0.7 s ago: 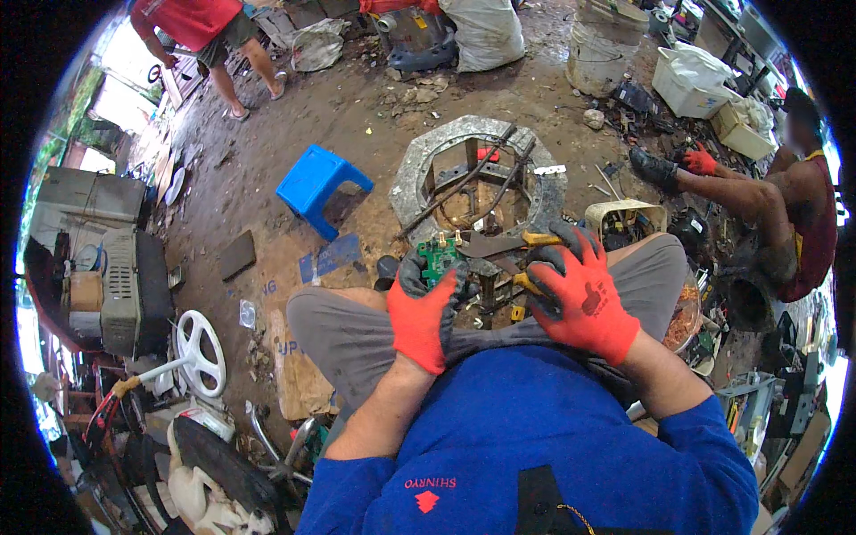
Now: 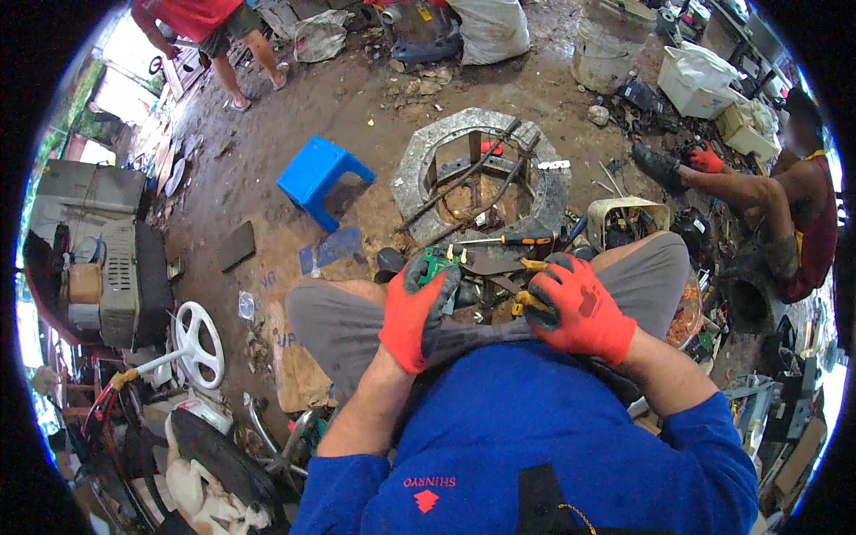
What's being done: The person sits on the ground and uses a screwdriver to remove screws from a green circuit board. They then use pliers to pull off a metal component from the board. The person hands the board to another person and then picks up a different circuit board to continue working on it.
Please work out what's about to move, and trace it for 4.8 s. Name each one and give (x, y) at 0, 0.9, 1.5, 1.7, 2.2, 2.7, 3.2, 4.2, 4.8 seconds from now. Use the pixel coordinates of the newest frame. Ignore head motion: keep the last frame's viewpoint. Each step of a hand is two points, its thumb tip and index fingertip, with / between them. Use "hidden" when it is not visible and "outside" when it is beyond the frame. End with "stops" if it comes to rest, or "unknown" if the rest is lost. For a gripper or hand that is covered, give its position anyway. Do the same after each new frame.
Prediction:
green circuit board: (436, 269) (453, 279) (451, 277) (448, 277) (444, 272) (440, 270) (441, 274) (431, 266) (392, 249)
yellow-handled cutting pliers: (514, 274) (526, 293) (522, 284) (520, 284) (518, 295) (515, 288) (523, 286) (520, 298) (489, 236)
small brass connector: (463, 255) (463, 257) (476, 256) (476, 257) (468, 249) (466, 244) (471, 234) (462, 255) (438, 200)
left hand: (447, 274)/(449, 256) (459, 278)/(466, 271) (454, 283)/(457, 265) (452, 291)/(444, 261) (451, 288)/(442, 262) (453, 279)/(451, 258) (451, 272)/(454, 250) (451, 268)/(443, 244) (392, 246)/(399, 235)
right hand: (537, 325)/(530, 280) (556, 338)/(539, 303) (544, 331)/(538, 302) (539, 340)/(535, 306) (538, 348)/(538, 314) (525, 345)/(526, 310) (544, 332)/(529, 305) (565, 326)/(533, 319) (509, 270)/(502, 251)

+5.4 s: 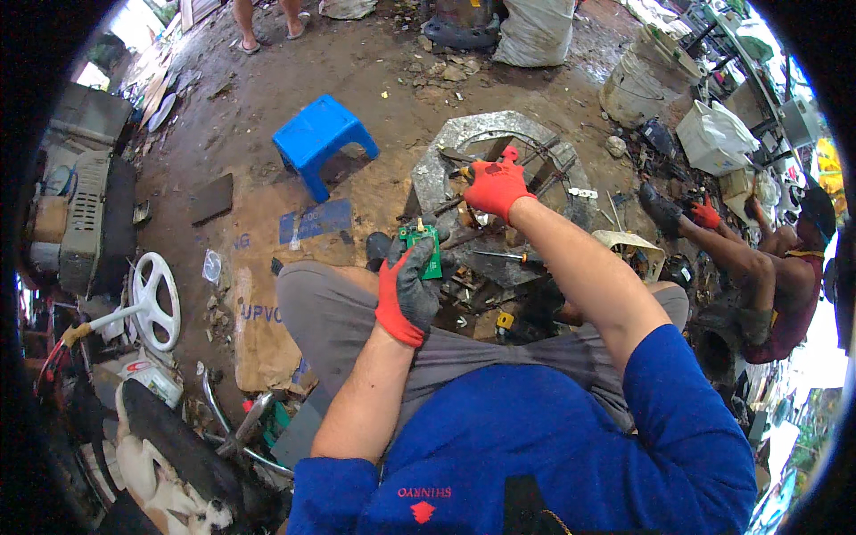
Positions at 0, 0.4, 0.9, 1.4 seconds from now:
green circuit board: (420, 249) (425, 249) (453, 257) (462, 265)
yellow-handled cutting pliers: (465, 171) (484, 167) (523, 270) (509, 279)
left hand: (423, 242)/(428, 224) (431, 246)/(431, 220) (457, 258)/(468, 234) (455, 256)/(467, 238)
right hand: (473, 190)/(478, 175) (482, 193)/(491, 175) (535, 323)/(537, 287) (510, 334)/(519, 299)

